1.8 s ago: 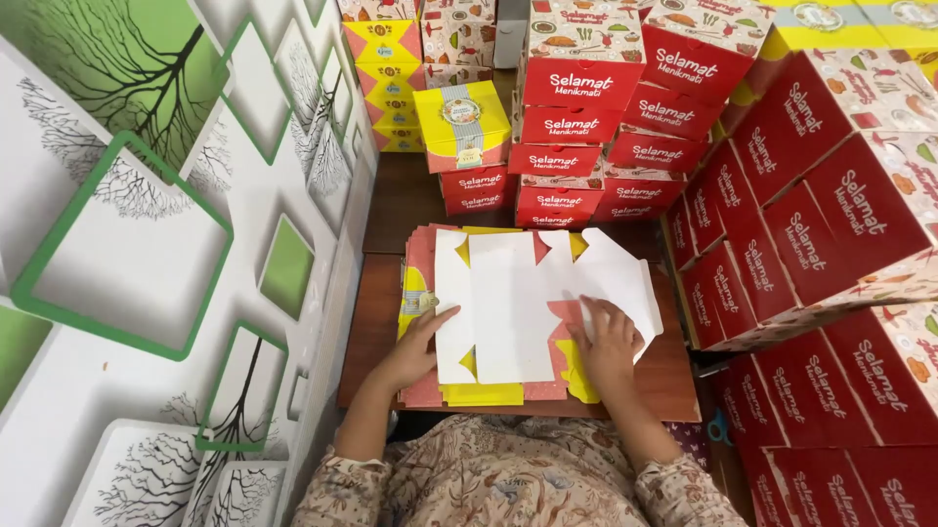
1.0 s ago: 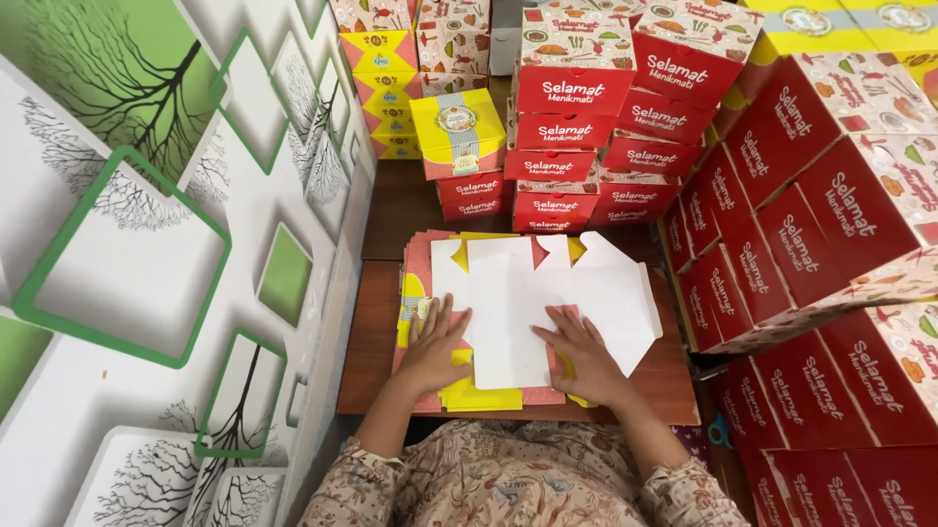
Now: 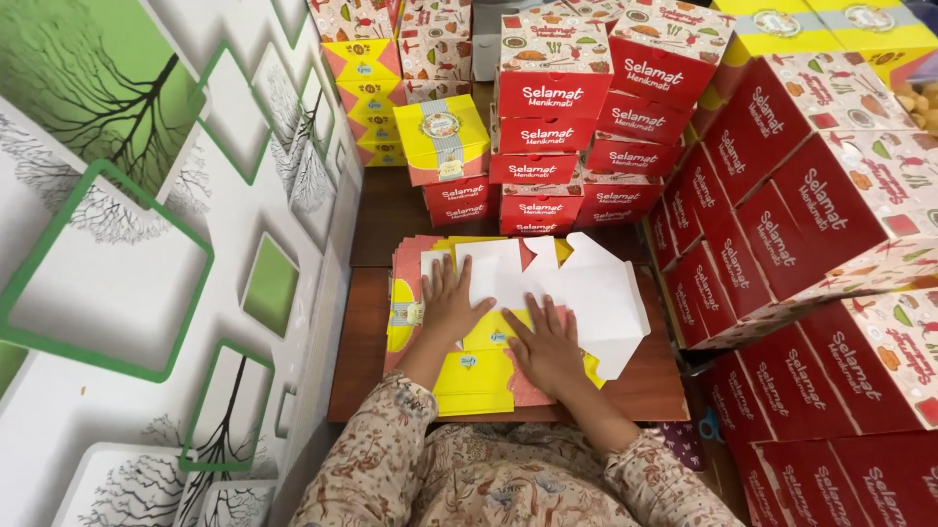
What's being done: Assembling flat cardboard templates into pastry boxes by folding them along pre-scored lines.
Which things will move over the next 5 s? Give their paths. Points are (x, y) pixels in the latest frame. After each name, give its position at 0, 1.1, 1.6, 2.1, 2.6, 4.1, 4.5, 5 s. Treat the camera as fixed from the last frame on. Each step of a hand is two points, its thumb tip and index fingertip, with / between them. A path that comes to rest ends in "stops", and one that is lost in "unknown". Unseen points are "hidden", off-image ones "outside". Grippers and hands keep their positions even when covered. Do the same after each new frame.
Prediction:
yellow and pink cardboard pastry box template: (525, 297) (518, 310) (514, 309) (511, 312) (510, 312) (523, 310) stops
left hand: (491, 295)/(467, 256) (503, 319)/(490, 288) (500, 319)/(487, 287) (477, 294)/(453, 266) (439, 287)/(433, 276) (474, 316)/(462, 295) (479, 332)/(471, 319) (486, 347)/(473, 318)
right hand: (513, 335)/(505, 314) (528, 303)/(540, 267) (516, 295)/(537, 255) (503, 316)/(511, 287) (505, 313)/(509, 285) (577, 286)/(579, 284) (568, 344)/(570, 333) (549, 347)/(533, 334)

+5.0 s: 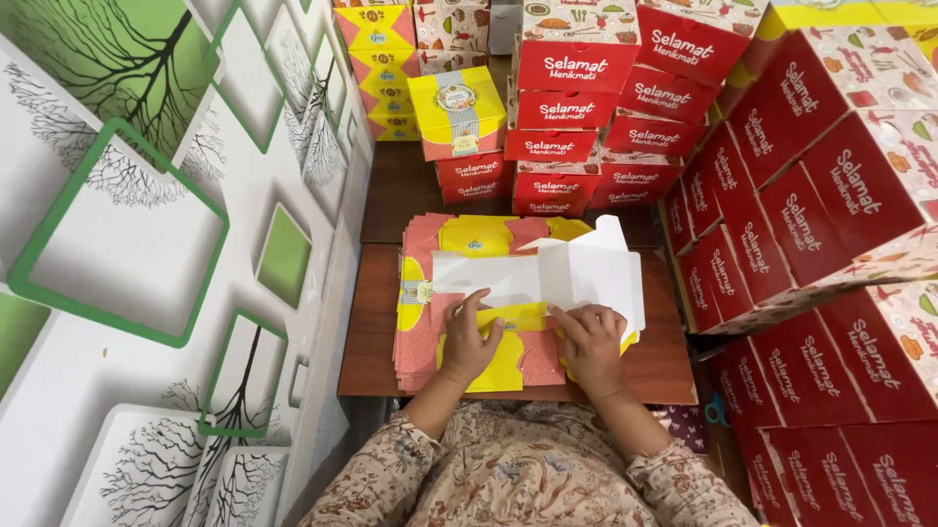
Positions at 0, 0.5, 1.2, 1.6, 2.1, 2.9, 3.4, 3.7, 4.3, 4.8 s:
yellow and pink cardboard pastry box template: (533, 284) (531, 284) (530, 282) (530, 279) (530, 283) (535, 279) (519, 300) (486, 291) (485, 272) (492, 272)
left hand: (500, 320)/(487, 291) (499, 321)/(487, 288) (509, 330)/(501, 296) (501, 324)/(500, 296) (447, 333)/(451, 330) (495, 324)/(512, 307) (460, 289)/(470, 279) (459, 258)/(436, 230) (522, 303)/(524, 294) (517, 305)/(524, 299)
right hand: (564, 321)/(548, 308) (565, 315)/(555, 313) (542, 316)/(528, 320) (534, 311)/(528, 314) (535, 315)/(526, 315) (540, 314)/(525, 310) (579, 291)/(580, 274) (570, 311)/(573, 288) (561, 309)/(550, 297) (575, 304)/(572, 306)

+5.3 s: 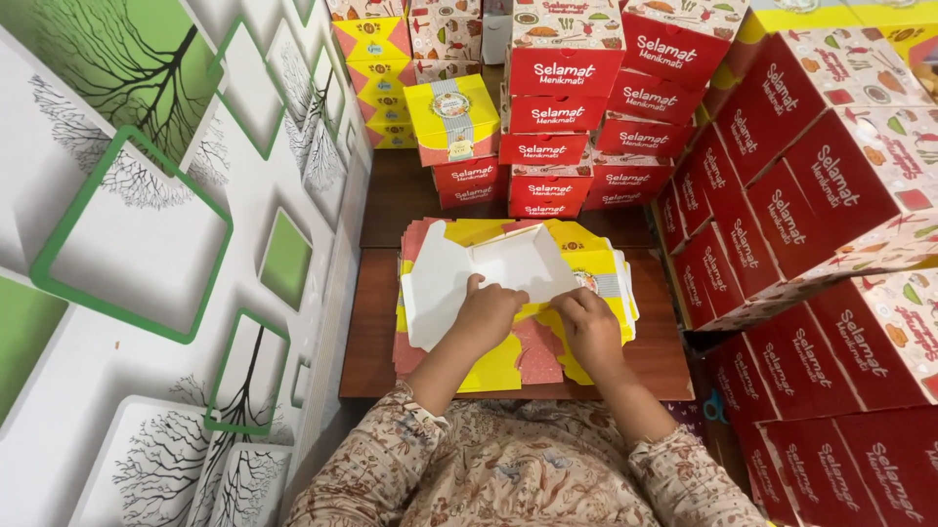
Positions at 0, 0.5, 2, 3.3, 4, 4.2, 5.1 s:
yellow and pink cardboard pastry box template: (491, 274) (487, 275) (515, 271) (519, 280) (526, 279) (530, 271) (534, 301)
left hand: (514, 307)/(523, 300) (496, 335)/(508, 320) (501, 315)/(506, 311) (491, 320)/(486, 304) (461, 243)/(451, 230) (463, 248)/(461, 231) (484, 316)/(482, 287)
right hand: (560, 305)/(553, 309) (553, 305)/(541, 303) (544, 314)/(539, 314) (570, 310)/(567, 290) (590, 237)/(617, 229) (598, 235)/(613, 225) (570, 329)/(577, 288)

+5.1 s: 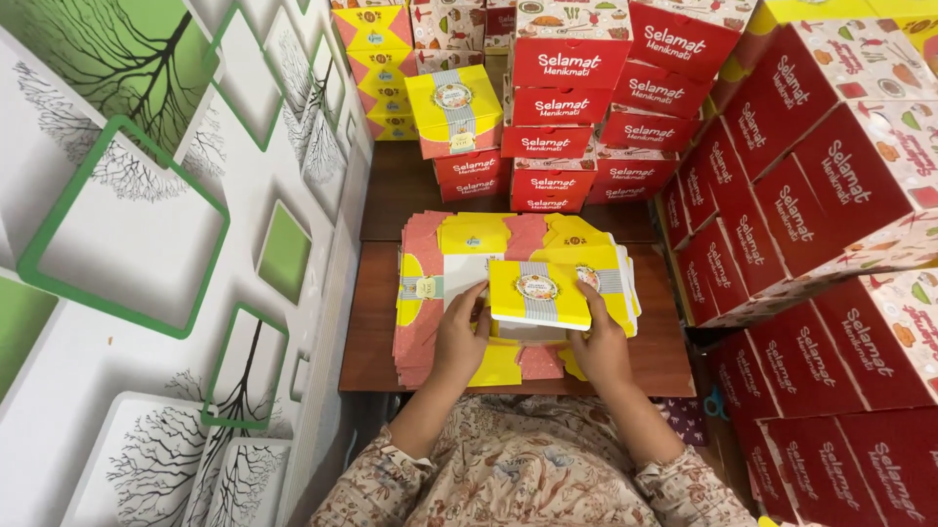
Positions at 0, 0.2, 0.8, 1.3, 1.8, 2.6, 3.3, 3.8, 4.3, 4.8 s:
yellow and pink cardboard pastry box template: (538, 296) (536, 297) (536, 300) (535, 304) (534, 305) (531, 309) (457, 216) (427, 71) (458, 62) (470, 63)
left hand: (487, 311)/(485, 281) (497, 317)/(486, 281) (492, 328)/(492, 281) (517, 347)/(509, 302) (501, 342)/(513, 318) (499, 354)/(508, 327) (450, 263)/(413, 243) (409, 83)/(388, 68) (409, 84)/(391, 84) (381, 101)/(397, 106)
right hand: (573, 324)/(581, 283) (572, 326)/(581, 284) (569, 338)/(579, 289) (555, 349)/(560, 310) (566, 343)/(564, 326) (565, 348)/(561, 336) (576, 324)/(577, 305) (573, 322)/(570, 308) stops

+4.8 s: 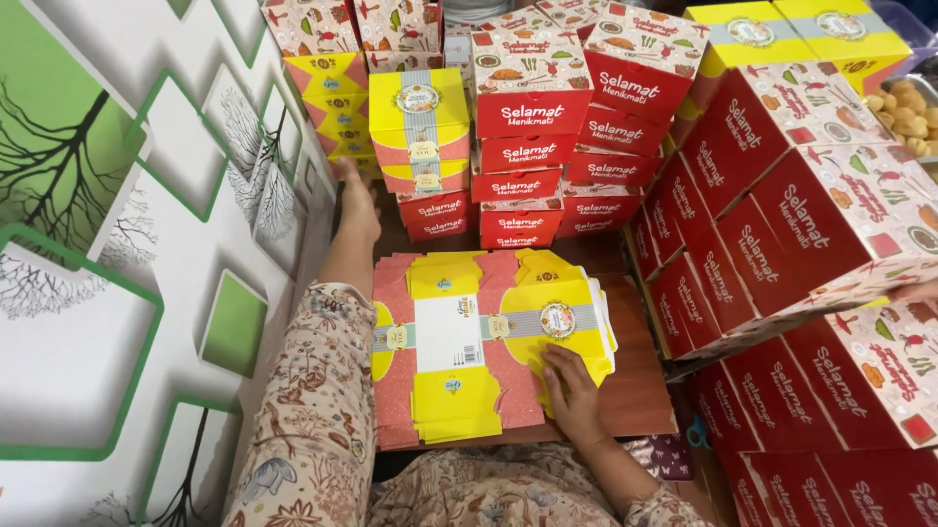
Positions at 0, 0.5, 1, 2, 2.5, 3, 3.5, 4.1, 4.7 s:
yellow and pink cardboard pastry box template: (495, 328) (495, 328) (495, 328) (495, 328) (495, 328) (496, 335) (494, 334) (493, 336) (513, 335)
left hand: (338, 160)/(356, 160) (381, 173)/(411, 194) (425, 247)/(397, 231) (443, 378)/(424, 346) (443, 378)/(424, 346) (442, 379)/(423, 346) (441, 379)/(422, 347) (433, 375)/(405, 339) (388, 348)/(354, 317)
right hand: (544, 372)/(544, 356) (544, 374)/(542, 357) (546, 375)/(544, 359) (557, 375)/(582, 350) (570, 367)/(606, 341) (570, 360)/(603, 336) (572, 359)/(599, 339) (586, 346)/(585, 335) (639, 325)/(618, 317)

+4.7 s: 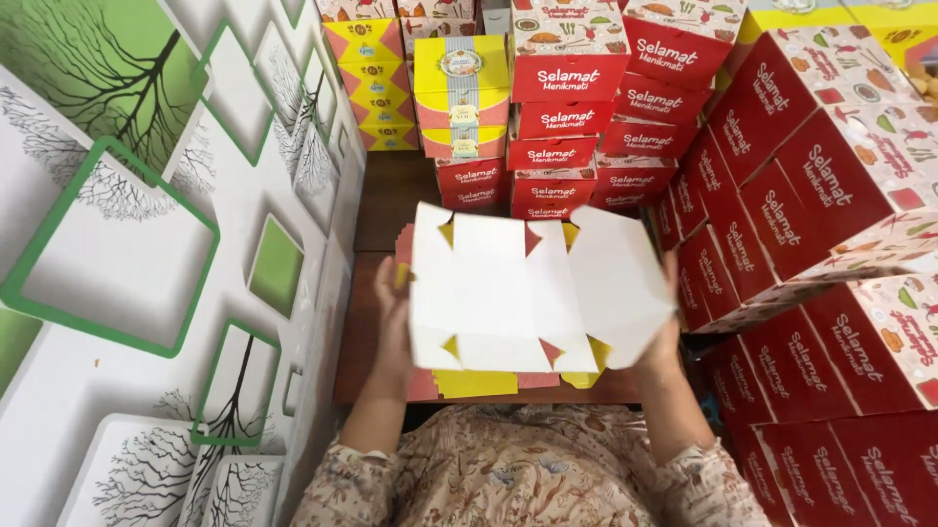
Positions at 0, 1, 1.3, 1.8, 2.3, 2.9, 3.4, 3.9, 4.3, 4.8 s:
yellow and pink cardboard pastry box template: (533, 293) (518, 297) (517, 297) (518, 295) (538, 294) (542, 291) (571, 285) (534, 289) (523, 294) (525, 279)
left hand: (417, 291)/(385, 263) (504, 320)/(496, 282) (502, 316)/(490, 281) (503, 320)/(492, 278) (512, 315)/(493, 279) (462, 273)/(445, 258) (579, 346)/(574, 304) (503, 305)/(505, 283) (477, 359)/(471, 312) (472, 308)/(463, 271)
right hand: (659, 283)/(638, 277) (520, 332)/(525, 297) (524, 301)/(531, 278) (506, 324)/(515, 278) (618, 320)/(640, 281) (545, 337)/(550, 308) (559, 349)/(560, 335) (546, 370)/(533, 324) (550, 379)/(544, 330) (555, 311)/(567, 292)

